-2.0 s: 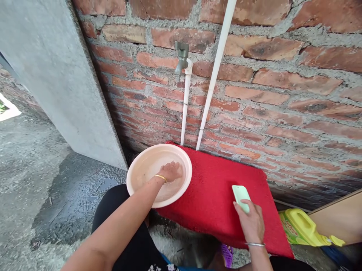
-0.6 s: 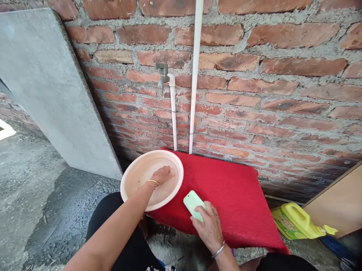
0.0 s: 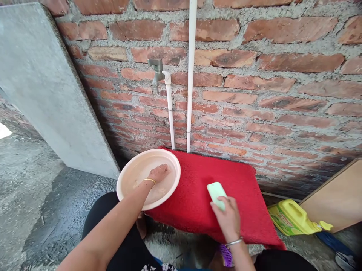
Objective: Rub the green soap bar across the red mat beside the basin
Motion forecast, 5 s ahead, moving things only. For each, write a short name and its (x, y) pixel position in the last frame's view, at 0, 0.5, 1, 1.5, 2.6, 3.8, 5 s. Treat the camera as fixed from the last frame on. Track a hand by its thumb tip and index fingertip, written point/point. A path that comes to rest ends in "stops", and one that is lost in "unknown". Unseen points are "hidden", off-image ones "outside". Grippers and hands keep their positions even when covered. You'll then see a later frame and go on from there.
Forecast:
light green soap bar: (218, 196) (245, 197) (200, 198) (206, 195) (222, 192) (201, 195) (202, 195)
right hand: (214, 203)/(217, 201) (237, 198)/(240, 198) (200, 208)/(200, 204) (205, 202)/(206, 200) (215, 196)/(218, 195) (198, 204)/(200, 201) (199, 203)/(200, 201)

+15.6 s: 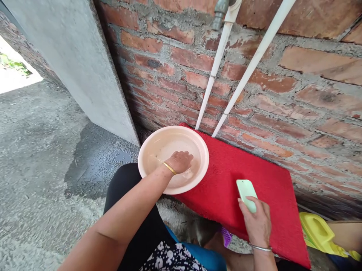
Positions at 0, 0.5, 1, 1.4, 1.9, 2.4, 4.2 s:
light green soap bar: (248, 195) (234, 190) (260, 201) (274, 203) (226, 177) (253, 182) (285, 200)
left hand: (190, 164)/(189, 161) (190, 163)/(189, 157) (190, 163)/(187, 155) (190, 165)/(187, 155) (186, 171)/(189, 153) (187, 172)/(189, 155) unknown
right hand: (241, 200)/(246, 197) (227, 196)/(232, 193) (254, 204)/(257, 203) (268, 204)/(269, 203) (222, 183)/(224, 180) (247, 184)/(250, 184) (273, 195)/(277, 198)

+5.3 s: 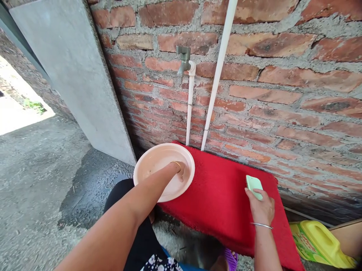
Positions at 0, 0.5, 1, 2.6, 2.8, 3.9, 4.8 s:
light green soap bar: (255, 187) (206, 165) (258, 187) (252, 183) (250, 182) (223, 180) (238, 187)
right hand: (246, 187)/(252, 189) (204, 171)/(206, 168) (249, 186)/(255, 188) (248, 186)/(253, 185) (242, 183)/(246, 183) (219, 185)/(222, 183) (232, 191)/(235, 190)

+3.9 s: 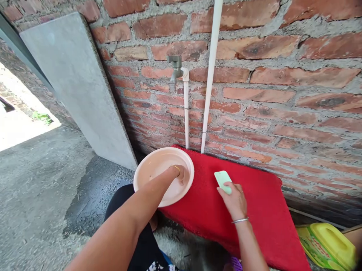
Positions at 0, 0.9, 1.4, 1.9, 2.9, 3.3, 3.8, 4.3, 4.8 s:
light green soap bar: (224, 182) (239, 189) (233, 191) (206, 193) (224, 199) (214, 200) (231, 201) (208, 203) (235, 205)
right hand: (220, 188)/(223, 186) (233, 193)/(237, 193) (229, 196)/(232, 195) (205, 201)/(206, 198) (220, 205)/(223, 203) (211, 209)/(213, 206) (227, 207)/(230, 206) (207, 211)/(209, 208) (230, 211)/(233, 209)

